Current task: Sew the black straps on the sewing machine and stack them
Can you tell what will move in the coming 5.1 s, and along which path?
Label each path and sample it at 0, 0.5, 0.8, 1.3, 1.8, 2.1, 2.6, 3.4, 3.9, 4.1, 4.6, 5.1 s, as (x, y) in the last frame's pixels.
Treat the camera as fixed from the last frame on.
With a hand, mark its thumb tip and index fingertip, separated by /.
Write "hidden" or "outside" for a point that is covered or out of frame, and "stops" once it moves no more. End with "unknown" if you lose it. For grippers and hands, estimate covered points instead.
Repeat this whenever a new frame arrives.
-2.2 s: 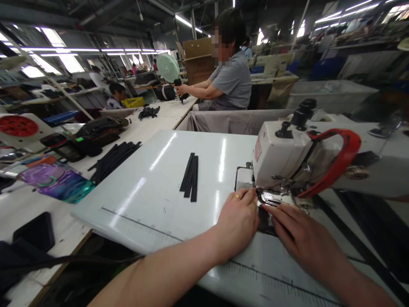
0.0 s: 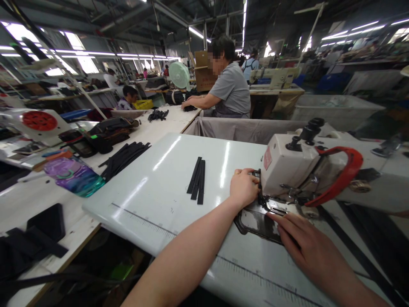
black fabric strap: (261, 182) (262, 178) (262, 176) (263, 175) (263, 174) (262, 175) (261, 175) (248, 192) (252, 193) (252, 199) (230, 174) (195, 170)
black fabric strap: (358, 252) (358, 252) (358, 252) (358, 252) (358, 252) (358, 252) (358, 252) (358, 252) (358, 252) (358, 252) (358, 252) (344, 276)
left hand: (256, 184)/(260, 184) (257, 185)/(260, 184) (258, 185)/(260, 185) (258, 184)/(260, 186) (258, 185)/(260, 185) (258, 185)/(261, 185) (256, 187)/(261, 187) (260, 200)/(250, 204) (258, 195)/(253, 199) (254, 192)/(251, 188) (241, 179)/(241, 179) (226, 176)/(225, 177)
right hand: (280, 230)/(271, 216) (280, 230)/(271, 216) (281, 230)/(272, 216) (281, 230)/(272, 216) (281, 231)/(271, 217) (285, 240)/(274, 229) (285, 236)/(273, 228) (263, 226)/(253, 225) (266, 229)/(262, 236) (280, 236)/(274, 222) (280, 236)/(272, 224) (330, 259)/(332, 262)

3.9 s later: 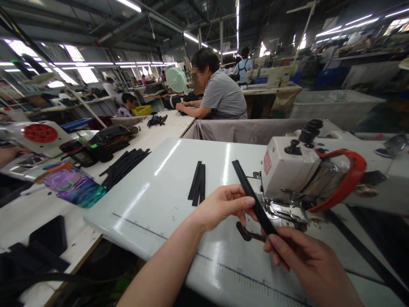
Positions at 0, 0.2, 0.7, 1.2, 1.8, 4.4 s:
black fabric strap: (254, 198) (254, 204) (229, 179) (194, 176) (192, 180) (192, 180)
black fabric strap: (364, 252) (364, 252) (364, 252) (356, 284) (285, 278) outside
left hand: (259, 202)/(255, 205) (255, 199)/(253, 194) (241, 185)/(242, 184) (226, 181)/(226, 182) (294, 228)/(276, 234) (283, 281)/(282, 277)
right hand: (270, 236)/(266, 243) (286, 243)/(278, 228) (285, 243)/(276, 229) (339, 266)/(342, 268) (289, 247)/(281, 244) outside

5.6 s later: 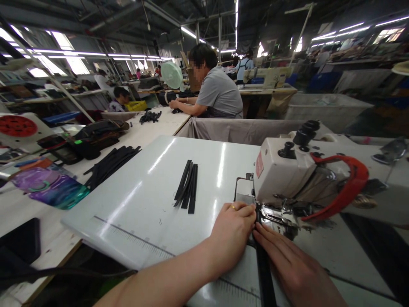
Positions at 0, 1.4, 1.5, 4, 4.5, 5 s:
black fabric strap: (264, 260) (260, 233) (259, 224) (256, 249) (261, 249) (262, 246)
left hand: (259, 224)/(261, 218) (256, 217)/(260, 213) (255, 218)/(260, 213) (257, 233)/(252, 220) (261, 230)/(257, 235) (259, 223)/(261, 227)
right hand: (279, 252)/(254, 234) (276, 265)/(265, 256) (274, 255)/(263, 246) unknown

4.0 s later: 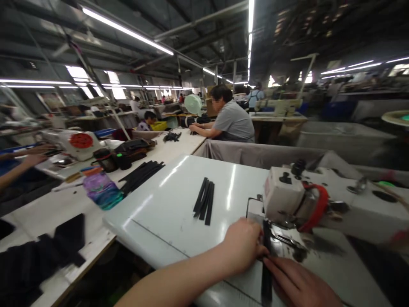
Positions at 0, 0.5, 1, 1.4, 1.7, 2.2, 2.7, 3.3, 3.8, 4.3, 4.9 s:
black fabric strap: (267, 266) (271, 258) (274, 257) (275, 256) (275, 242) (273, 230) (272, 228) (273, 230) (245, 198) (221, 200) (221, 200)
black fabric strap: hidden hidden hidden hidden hidden hidden hidden hidden (375, 259) (284, 289) (274, 286)
left hand: (268, 250)/(262, 238) (271, 248)/(267, 252) (269, 241)/(271, 246) (269, 240)/(272, 243) (268, 235)/(271, 236) (270, 237)/(272, 237) (270, 239)/(272, 239) (267, 240)/(273, 235) (247, 213)/(245, 218) (278, 250)/(270, 235) (268, 242)/(274, 242)

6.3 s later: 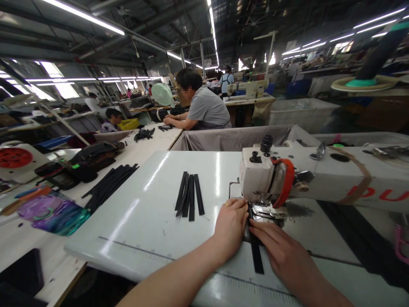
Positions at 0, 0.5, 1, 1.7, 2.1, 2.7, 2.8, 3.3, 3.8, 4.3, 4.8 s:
black fabric strap: (255, 241) (250, 220) (250, 211) (250, 210) (247, 207) (255, 241) (253, 240) (255, 239) (255, 238) (250, 221) (249, 208)
left hand: (248, 211)/(252, 213) (249, 213)/(253, 215) (249, 213)/(254, 215) (249, 214)/(254, 218) (239, 195)/(242, 194) (249, 227)/(248, 221) (250, 225)/(248, 218) (251, 219)/(255, 219) (252, 216)/(256, 221) (249, 214)/(253, 214) (250, 216)/(254, 216)
right hand: (270, 239)/(250, 229) (268, 238)/(255, 236) (268, 231)/(253, 221) (267, 233)/(252, 225) (268, 232)/(255, 226) (264, 245)/(248, 234) (265, 246)/(249, 234) (265, 242)/(251, 230) (266, 236)/(250, 225) (270, 238)/(257, 240) (269, 228)/(252, 217)

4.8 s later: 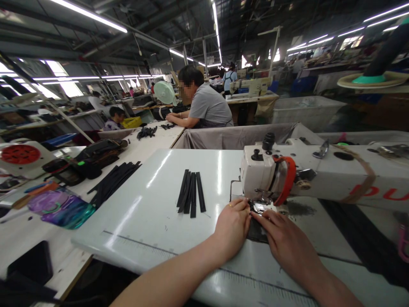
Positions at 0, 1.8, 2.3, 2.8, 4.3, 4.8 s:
black fabric strap: (251, 206) (207, 189) stops
black fabric strap: hidden hidden hidden (274, 258) (259, 255) (258, 248)
left hand: (251, 214)/(256, 214) (258, 231)/(265, 223) (278, 250)/(283, 237) (261, 223)/(263, 220) (252, 213)/(255, 215) (249, 213)/(256, 219)

